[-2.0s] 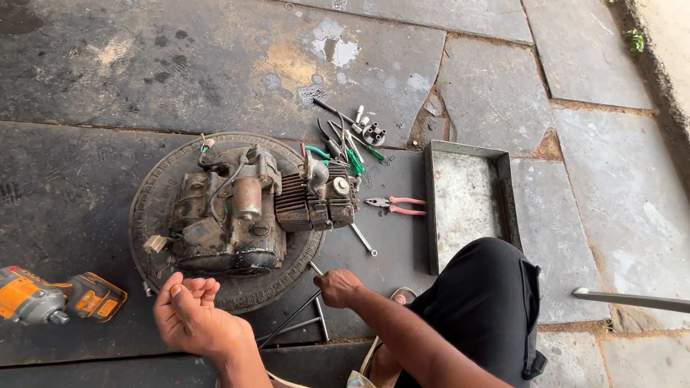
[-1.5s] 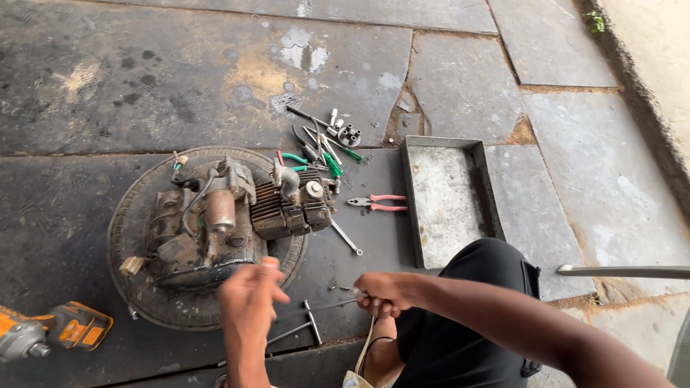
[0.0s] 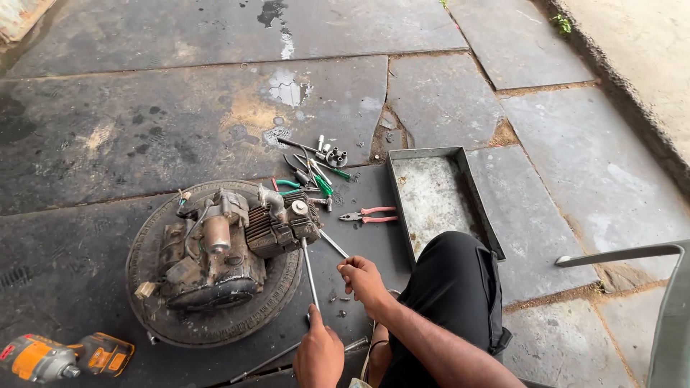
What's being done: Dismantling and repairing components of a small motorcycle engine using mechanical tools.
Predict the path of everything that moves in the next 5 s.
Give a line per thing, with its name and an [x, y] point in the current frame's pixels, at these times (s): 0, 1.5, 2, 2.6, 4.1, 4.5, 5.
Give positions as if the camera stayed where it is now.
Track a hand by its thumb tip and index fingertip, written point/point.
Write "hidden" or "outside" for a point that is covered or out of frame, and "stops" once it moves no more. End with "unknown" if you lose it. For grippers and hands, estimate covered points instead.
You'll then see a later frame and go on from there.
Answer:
long T-handle socket wrench: [312, 280] [311, 288] [314, 285] [318, 296] [317, 302] stops
left hand: [326, 329]/[307, 309] [320, 317]/[311, 301] [319, 309]/[327, 311] [334, 312]/[331, 320] [327, 310]/[332, 315] [325, 315]/[327, 312] [331, 308]/[332, 318]
right hand: [341, 268]/[339, 269] [307, 313]/[305, 322] [311, 290]/[305, 299] [306, 279]/[307, 288] [305, 275]/[303, 284] [303, 276]/[300, 286] [306, 277]/[316, 281]

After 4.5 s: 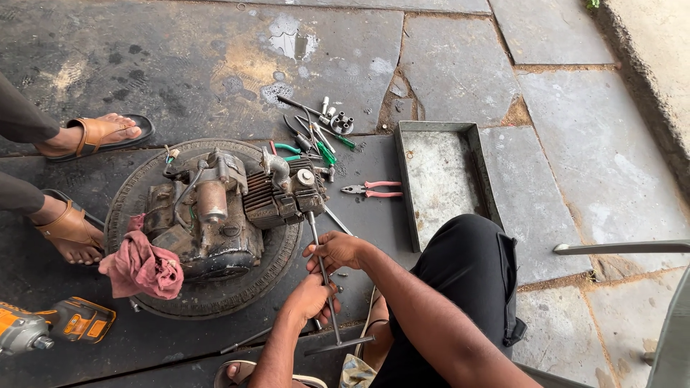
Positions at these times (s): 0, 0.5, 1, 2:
left hand: [332, 286]/[334, 283] [341, 280]/[339, 289] [341, 281]/[339, 293] [318, 354]/[331, 337]
right hand: [311, 245]/[306, 255] [314, 247]/[323, 252] [314, 243]/[317, 253] [318, 245]/[315, 257]

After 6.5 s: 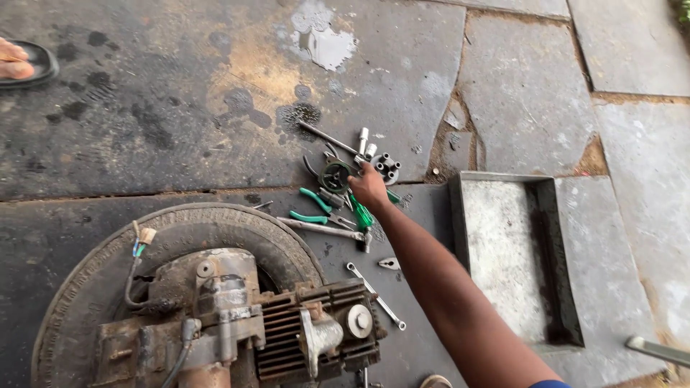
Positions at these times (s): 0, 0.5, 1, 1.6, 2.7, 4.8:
round metal engine cover: [336, 177] [397, 209] [510, 243] stops
long bolt: hidden hidden hidden outside [405, 387] [528, 263]
right hand: [350, 176]/[361, 166] [402, 203]/[405, 195] [475, 253]/[475, 255] [340, 345]/[337, 354] [389, 367]/[383, 369] [421, 286]/[420, 280]

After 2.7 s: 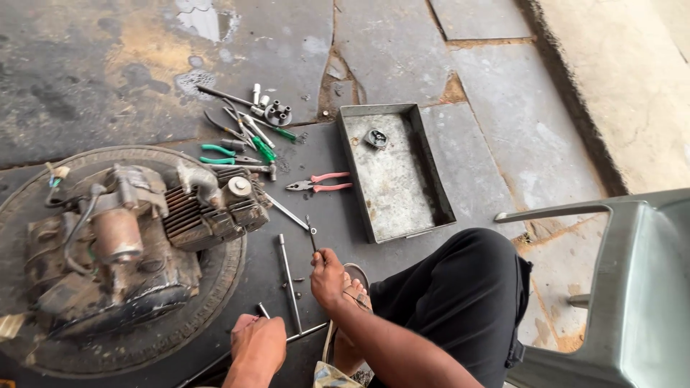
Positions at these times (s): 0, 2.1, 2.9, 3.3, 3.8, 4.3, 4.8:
short T-handle socket wrench: [219, 361] [219, 361] [244, 336] [239, 349] [223, 347] [222, 336] [218, 331]
pink rag: hidden [238, 329] outside stops
long bolt: [312, 235] [395, 153] stops
finned cylinder head side cover: [248, 214] [248, 214] [242, 213] [262, 237] [297, 249] [363, 169] [381, 162]
left hand: [266, 349]/[272, 345] [271, 343]/[272, 338] [225, 345]/[224, 346] [231, 346]/[228, 344] [234, 331]/[236, 332] [239, 328]/[234, 328] [233, 324]/[235, 329]
right hand: [315, 252]/[312, 256] [338, 200]/[337, 197] [247, 195]/[246, 212] [259, 230]/[257, 232] [304, 238]/[300, 237] [379, 169]/[375, 185] [297, 201]/[294, 198]

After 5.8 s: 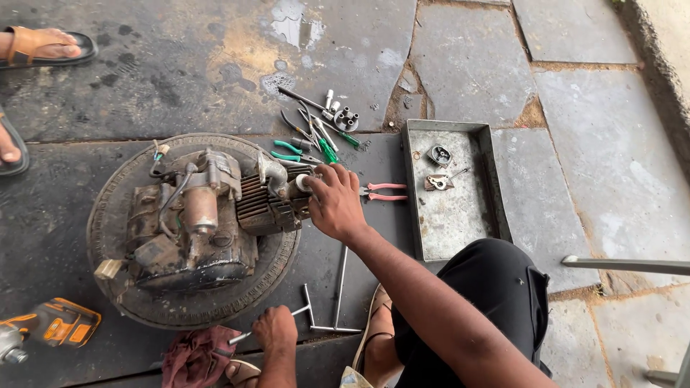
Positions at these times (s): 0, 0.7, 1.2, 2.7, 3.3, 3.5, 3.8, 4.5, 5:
short T-handle socket wrench: [270, 324] [277, 328] [280, 326] [307, 313] [307, 302] [308, 302] [309, 297] [303, 311] [303, 311]
left hand: [283, 320]/[282, 322] [287, 323]/[287, 327] [288, 320]/[288, 324] [303, 323]/[301, 313] [303, 330]/[302, 319] [296, 326]/[296, 320] [300, 312]/[302, 308] [257, 283]/[251, 276] [221, 266]/[210, 260]
right hand: [314, 201]/[305, 178] [327, 201]/[321, 159] [312, 214]/[300, 169] [301, 220]/[303, 165] [302, 219]/[302, 165] [303, 215]/[301, 164] [320, 204]/[301, 177] [351, 209]/[346, 208] [356, 225]/[352, 223]

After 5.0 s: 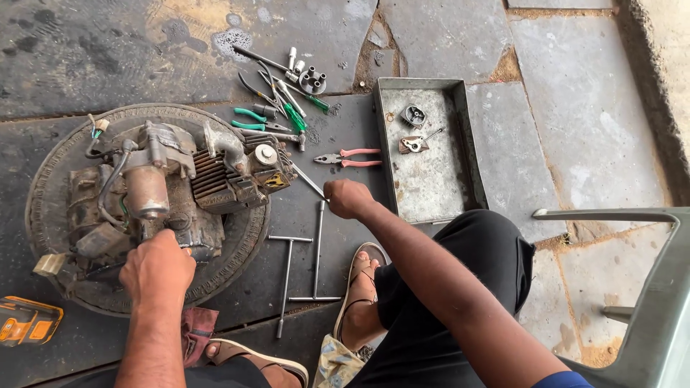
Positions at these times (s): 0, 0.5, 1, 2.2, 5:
left hand: [187, 252]/[175, 247] [187, 249]/[172, 243] [187, 261]/[177, 248] [186, 253]/[173, 238] [641, 334]/[632, 336]
right hand: [333, 199]/[330, 197] [327, 202]/[325, 198] [316, 191]/[318, 188] [317, 207]/[316, 183] [314, 212]/[307, 201]

